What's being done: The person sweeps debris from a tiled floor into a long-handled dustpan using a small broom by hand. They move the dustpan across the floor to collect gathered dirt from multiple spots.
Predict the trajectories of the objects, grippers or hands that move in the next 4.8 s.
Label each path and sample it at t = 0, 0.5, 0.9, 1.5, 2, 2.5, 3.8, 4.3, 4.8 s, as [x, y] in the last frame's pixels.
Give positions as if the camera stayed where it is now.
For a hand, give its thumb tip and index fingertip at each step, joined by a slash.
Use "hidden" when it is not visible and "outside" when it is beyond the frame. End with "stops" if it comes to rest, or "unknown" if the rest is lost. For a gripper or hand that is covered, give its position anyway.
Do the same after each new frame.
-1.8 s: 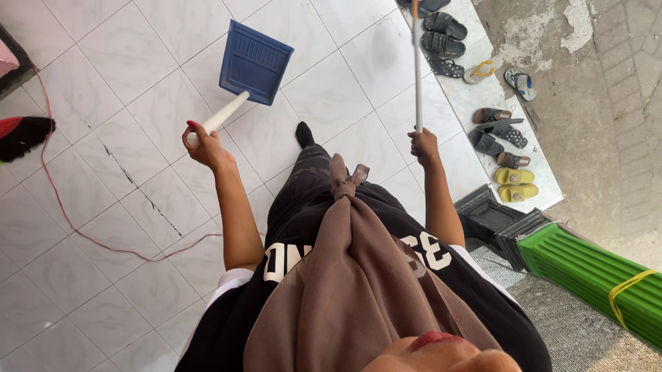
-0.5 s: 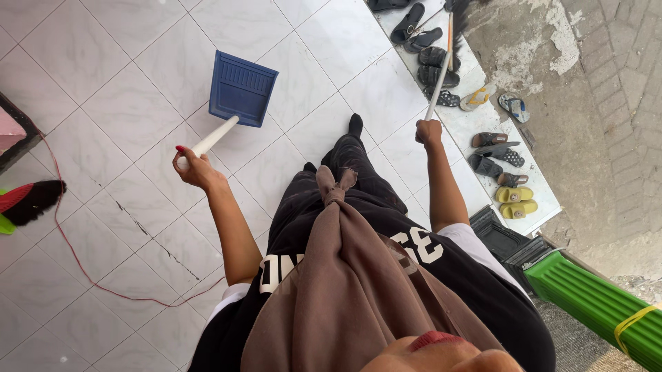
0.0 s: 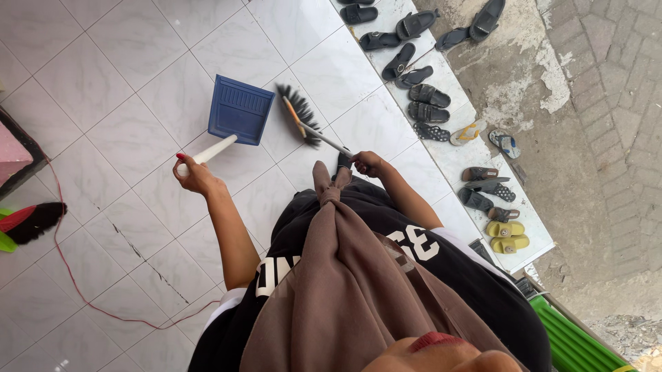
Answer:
blue long-handled dustpan: [240, 111] [245, 51] [227, 55] [143, 33] [164, 129] [203, 231] [194, 292] [217, 311] [210, 328]
orange broom with black bristles and gray handle: [310, 130] [396, 30] [347, 65] outside [253, 34] [252, 164] [244, 227] [177, 139] [209, 263]
left hand: [179, 154]/[183, 158] [183, 128]/[185, 133] [168, 103]/[172, 109] [120, 120]/[128, 125] [186, 206]/[191, 206] [277, 284]/[282, 281] [261, 330]/[265, 321] [282, 346]/[286, 336] [266, 354]/[272, 344]
right hand: [351, 157]/[348, 161] [406, 103]/[406, 107] [357, 115]/[354, 114] [330, 44]/[331, 46] [283, 38]/[287, 36] [308, 105]/[307, 108] [255, 174]/[259, 172] [222, 149]/[225, 145] [209, 205]/[210, 200]

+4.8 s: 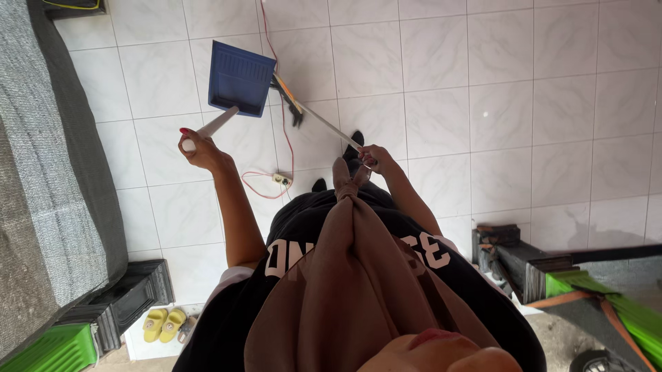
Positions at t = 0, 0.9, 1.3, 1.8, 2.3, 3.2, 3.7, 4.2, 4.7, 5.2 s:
blue long-handled dustpan: [241, 80] outside outside outside outside [490, 40] [539, 62] [617, 81] [653, 103] outside
orange broom with black bristles and gray handle: [305, 109] [379, 13] outside [491, 48] [446, 220] [506, 178] [466, 228] [562, 139] [569, 198] outside
left hand: [182, 131]/[187, 132] [209, 48]/[212, 56] outside outside outside outside outside outside/[603, 6] [654, 35]/[633, 40] outside
right hand: [359, 146]/[362, 151] [397, 69]/[400, 72] [400, 17]/[404, 22] [466, 82]/[463, 84] [422, 202]/[421, 203] [448, 204]/[446, 203] [450, 220]/[448, 221] [513, 184]/[508, 183] [542, 202]/[540, 201] [629, 238]/[626, 239]

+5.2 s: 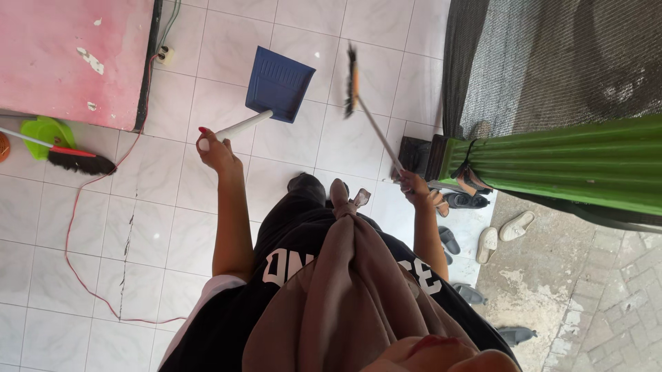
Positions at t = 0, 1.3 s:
blue long-handled dustpan: [278, 86] outside
orange broom with black bristles and gray handle: [365, 110] [435, 26]
left hand: [204, 130]/[206, 132] outside
right hand: [399, 166]/[400, 168] [435, 71]/[436, 74]

